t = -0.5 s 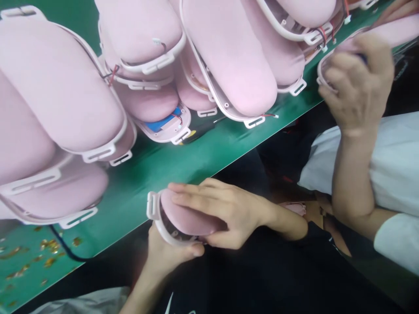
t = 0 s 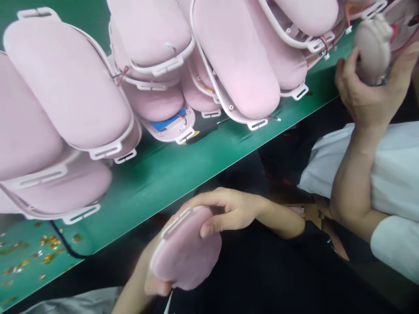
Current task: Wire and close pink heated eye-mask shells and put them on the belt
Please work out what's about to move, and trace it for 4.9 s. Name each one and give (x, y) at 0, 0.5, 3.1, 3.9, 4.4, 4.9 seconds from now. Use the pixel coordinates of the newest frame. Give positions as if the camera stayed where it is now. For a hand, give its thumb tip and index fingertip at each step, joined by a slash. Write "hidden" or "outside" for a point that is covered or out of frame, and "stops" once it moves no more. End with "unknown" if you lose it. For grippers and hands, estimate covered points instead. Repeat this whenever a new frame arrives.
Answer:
pink eye-mask shell: (187, 247) (187, 215) (176, 183) (158, 252) (150, 203) (144, 197)
right hand: (401, 146)/(338, 145) (185, 256)/(161, 193) (189, 195)/(184, 177) (164, 251)/(177, 227) (214, 172)/(228, 165) (164, 200)/(166, 189)

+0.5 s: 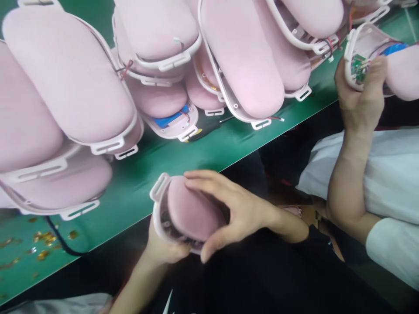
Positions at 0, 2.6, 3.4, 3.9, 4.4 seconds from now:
pink eye-mask shell: (189, 212) (178, 179) (161, 249) (154, 199) (147, 193)
left hand: (196, 240)/(182, 189) (166, 196)/(164, 185) unknown
right hand: (186, 253)/(164, 190) (191, 192)/(187, 174) (167, 247)/(179, 224) (219, 169)/(231, 163) (167, 197)/(169, 185)

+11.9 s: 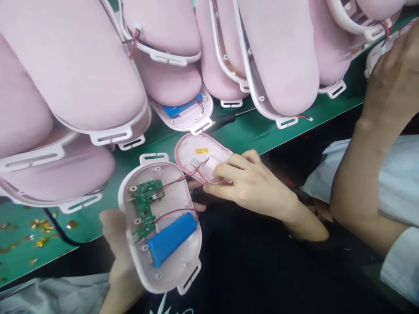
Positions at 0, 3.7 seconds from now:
pink eye-mask shell: (172, 214) (192, 212)
left hand: (104, 210)/(176, 184) (196, 252)/(183, 189)
right hand: (216, 184)/(208, 187) (215, 206)/(209, 187)

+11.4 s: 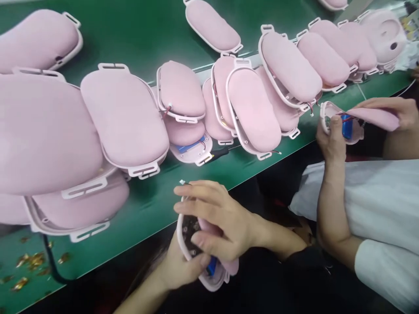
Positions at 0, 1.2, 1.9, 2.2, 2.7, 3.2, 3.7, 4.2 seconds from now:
pink eye-mask shell: (206, 244) (198, 225) (196, 231) (195, 231) (196, 229) (197, 227) (193, 227) (188, 212)
right hand: (194, 238)/(176, 208) (208, 188)/(205, 179) (199, 214)/(190, 211) (197, 212)/(197, 212) (203, 211)/(204, 215) (202, 208)/(206, 216) (201, 201)/(197, 202) (196, 186)/(194, 176)

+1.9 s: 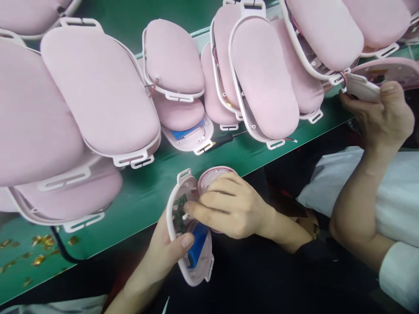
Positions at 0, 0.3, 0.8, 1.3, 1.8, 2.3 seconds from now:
pink eye-mask shell: (194, 227) (193, 226) (194, 225) (194, 225) (189, 225) (184, 208)
left hand: (187, 231)/(194, 195) (186, 231)/(191, 192) (203, 228)/(197, 184) (212, 224)/(205, 178) (211, 229)/(204, 169) (171, 196)/(189, 169)
right hand: (196, 211)/(187, 207) (195, 207)/(196, 207) (201, 207)/(204, 210) (199, 205)/(206, 212) (199, 196)/(194, 196) (194, 179)/(190, 167)

